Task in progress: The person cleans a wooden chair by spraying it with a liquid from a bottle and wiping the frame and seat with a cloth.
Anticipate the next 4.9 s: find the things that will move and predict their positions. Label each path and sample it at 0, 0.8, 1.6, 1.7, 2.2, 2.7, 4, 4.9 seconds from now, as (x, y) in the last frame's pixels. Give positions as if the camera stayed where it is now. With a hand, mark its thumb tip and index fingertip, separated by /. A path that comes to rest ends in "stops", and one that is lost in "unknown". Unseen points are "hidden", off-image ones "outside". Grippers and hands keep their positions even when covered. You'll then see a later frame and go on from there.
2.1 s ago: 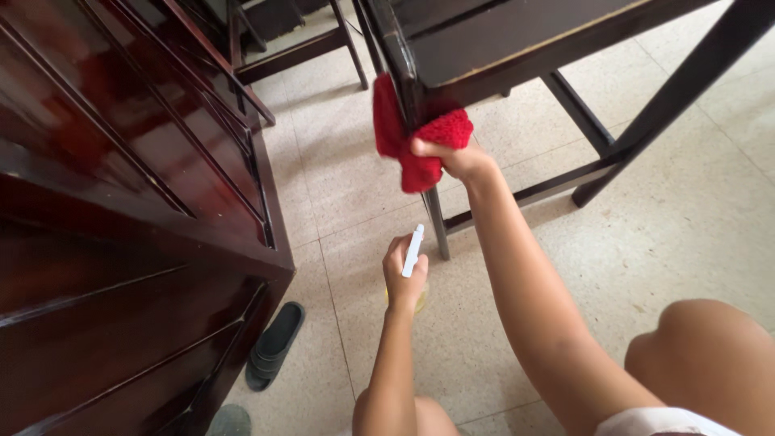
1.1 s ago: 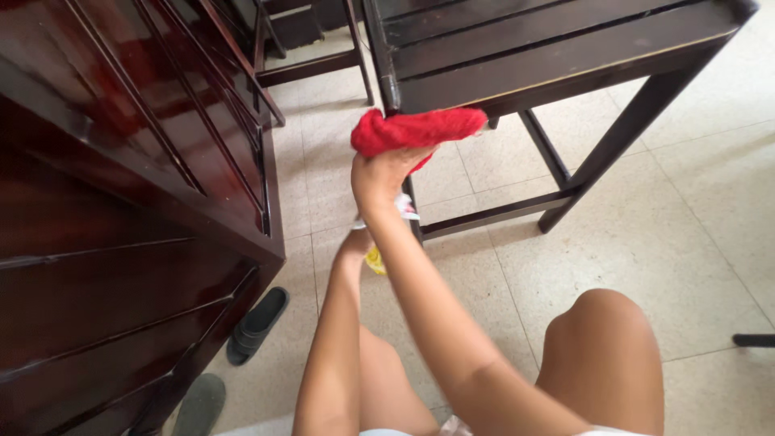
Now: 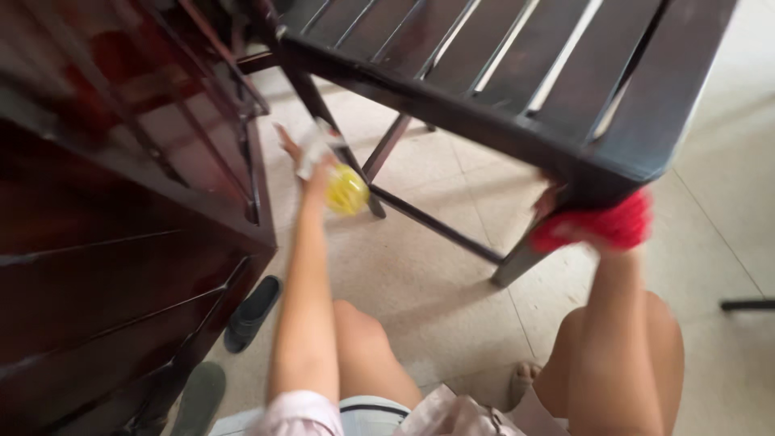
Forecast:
red cloth: (599, 224) (547, 18) (469, 2) (387, 47) outside (471, 38) (431, 182) (445, 177)
spray bottle with yellow liquid: (337, 179) (379, 222) (369, 213) (367, 216) (374, 200) (372, 201) (393, 225) (391, 220)
dark wooden slatted chair: (509, 67) (421, 35) (417, 149) stops
left hand: (342, 154)/(319, 114) (377, 208)/(387, 183) (364, 197)/(371, 180) (363, 191)/(368, 181) (366, 190)/(373, 166) (368, 191)/(377, 168) (392, 211)/(399, 195) (391, 210)/(396, 194)
right hand: (556, 223)/(561, 179) (509, 34)/(604, 18) (438, 36)/outside (341, 132)/(342, 58) outside (487, 36)/(511, 18) (429, 175)/(427, 169) (461, 166)/(458, 168)

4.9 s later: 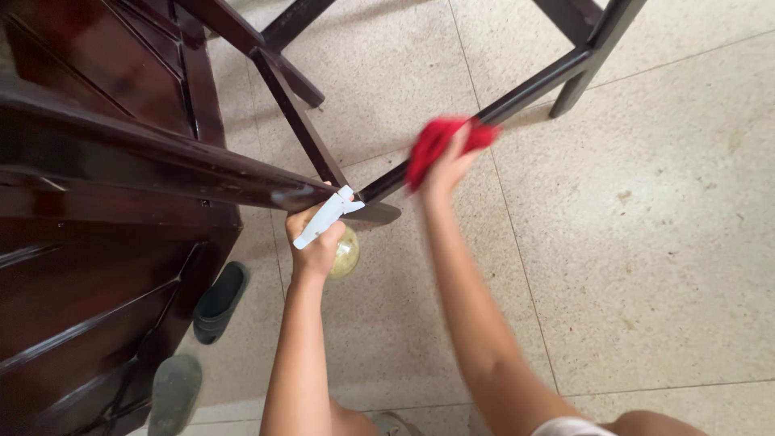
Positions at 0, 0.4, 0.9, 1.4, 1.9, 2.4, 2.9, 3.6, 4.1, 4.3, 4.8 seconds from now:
red cloth: (442, 145) (558, 73) (467, 132) (538, 89) (541, 178) (592, 101) (590, 117) (564, 127) (406, 200) (332, 198) (393, 265)
spray bottle with yellow liquid: (337, 240) (346, 229) (325, 233) (331, 233) (406, 232) (442, 204) (446, 199) (446, 202) (303, 237) (322, 265) (357, 323)
left hand: (336, 223)/(346, 196) (344, 216)/(353, 188) (320, 221)/(324, 192) (322, 224)/(324, 194) (397, 207)/(386, 178) (474, 193)/(470, 180) (468, 183)/(468, 177) (462, 177)/(462, 178) (327, 228)/(333, 174) (345, 242)/(314, 195) (383, 306)/(378, 296)
right hand: (467, 131)/(466, 128) (589, 44)/(557, 40) (459, 110)/(494, 117) (579, 55)/(544, 54) (572, 173)/(567, 150) (572, 133)/(589, 108) (576, 121)/(560, 105) (571, 142)/(562, 124) (404, 187)/(394, 179) (319, 216)/(313, 204) (402, 265)/(397, 256)

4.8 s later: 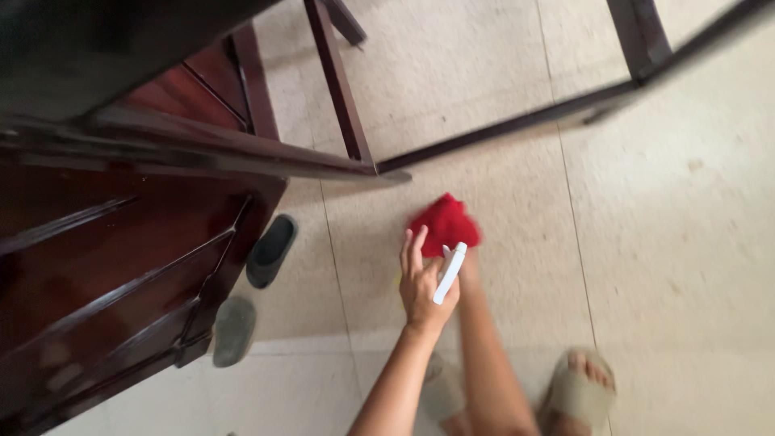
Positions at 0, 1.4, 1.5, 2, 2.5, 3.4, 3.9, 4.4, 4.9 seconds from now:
red cloth: (446, 225) hidden hidden hidden hidden outside outside outside hidden
spray bottle with yellow liquid: (426, 281) hidden hidden hidden hidden outside (559, 351) hidden hidden
dark wooden slatted chair: (351, 127) (351, 127) (351, 127) (351, 127) (351, 127) (348, 75) (200, 41) outside outside

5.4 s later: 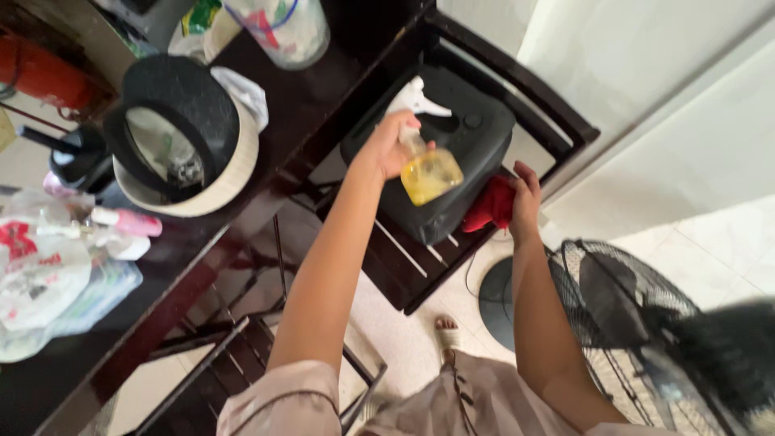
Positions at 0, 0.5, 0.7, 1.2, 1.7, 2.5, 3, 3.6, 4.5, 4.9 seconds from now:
red cloth: (490, 203) (493, 213) (481, 248) (347, 400) outside (271, 423) outside (417, 301) (474, 217) (438, 209)
spray bottle with yellow liquid: (425, 161) (434, 202) (408, 256) outside outside outside (309, 421) (330, 379) (385, 288) (367, 245)
black portable speaker: (430, 145) (421, 161) (401, 188) (263, 345) (186, 430) outside outside outside outside hidden
left hand: (414, 125)/(419, 116) (419, 164)/(420, 156) (388, 213)/(389, 204) (208, 425)/(217, 394) outside outside/(215, 416) (308, 411)/(328, 369) (331, 362)/(364, 317) (405, 280)/(433, 258) (387, 247)/(418, 229)
right hand: (517, 180)/(515, 164) (516, 169)/(508, 154) (501, 207)/(487, 188) (342, 355)/(334, 334) outside/(275, 406) (303, 402)/(301, 365) outside/(345, 385) (448, 284)/(419, 274) (472, 229)/(463, 201) (453, 227)/(455, 208)

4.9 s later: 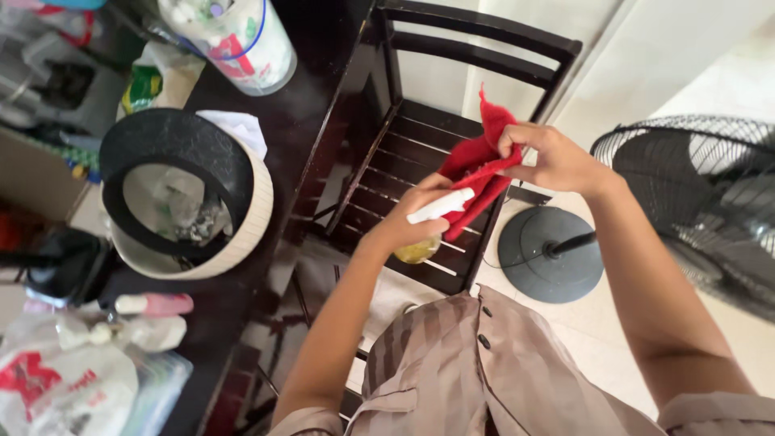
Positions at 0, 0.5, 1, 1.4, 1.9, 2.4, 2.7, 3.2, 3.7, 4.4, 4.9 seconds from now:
red cloth: (482, 163) (461, 232) (479, 216) (484, 192) (494, 190) (466, 241) (484, 223) (499, 228) (478, 246) (467, 248) (467, 182)
spray bottle with yellow liquid: (421, 233) (383, 229) (386, 225) (398, 206) (405, 214) (406, 235) (414, 230) (422, 245) (407, 232) (402, 234) (396, 212)
left hand: (444, 225)/(466, 194) (403, 228)/(435, 221) (409, 221)/(433, 215) (429, 183)/(430, 169) (430, 198)/(443, 183) (425, 233)/(454, 222) (436, 217)/(458, 202) (440, 239)/(466, 228) (424, 228)/(446, 217) (418, 224)/(424, 219) (414, 210)/(426, 195)
right hand: (505, 174)/(503, 153) (498, 223)/(493, 224) (497, 231)/(499, 215) (511, 185)/(530, 167) (517, 200)/(536, 200) (490, 227)/(521, 219) (488, 213)/(514, 212) (504, 208)/(529, 211) (517, 228)/(514, 225) (493, 248)/(507, 227) (477, 223)/(481, 199)

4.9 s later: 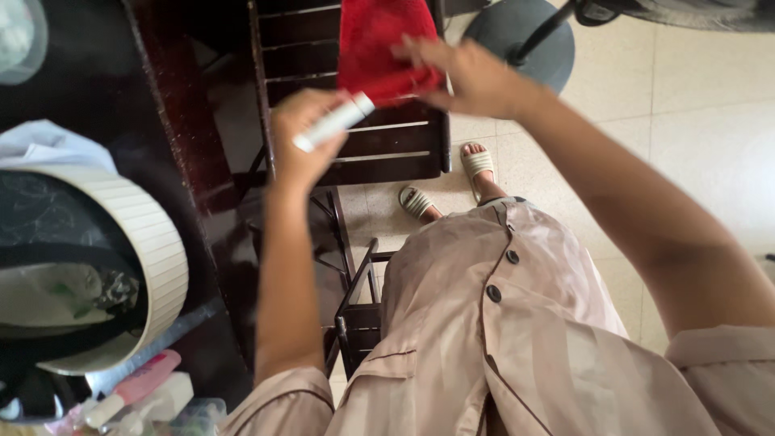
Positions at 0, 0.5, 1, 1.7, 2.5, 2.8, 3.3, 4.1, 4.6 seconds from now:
red cloth: (387, 48) (409, 156) (408, 154) (397, 150) (457, 73) (472, 64) (474, 58) (419, 26) (362, 108)
spray bottle with yellow liquid: (322, 139) (372, 216) (366, 216) (370, 222) (413, 193) (435, 198) (458, 186) (430, 213) (349, 226)
left hand: (343, 123)/(345, 96) (389, 210)/(386, 186) (364, 198)/(351, 180) (366, 192)/(359, 179) (434, 147)/(420, 130) (456, 155)/(448, 135) (470, 142)/(467, 135) (418, 189)/(404, 168) (345, 206)/(335, 187)
right hand: (427, 97)/(417, 63) (445, 174)/(440, 161) (404, 192)/(384, 160) (418, 157)/(404, 112) (465, 80)/(452, 62) (495, 74)/(462, 51) (513, 20)/(471, 28) (432, 73)/(424, 31) (355, 145)/(339, 118)

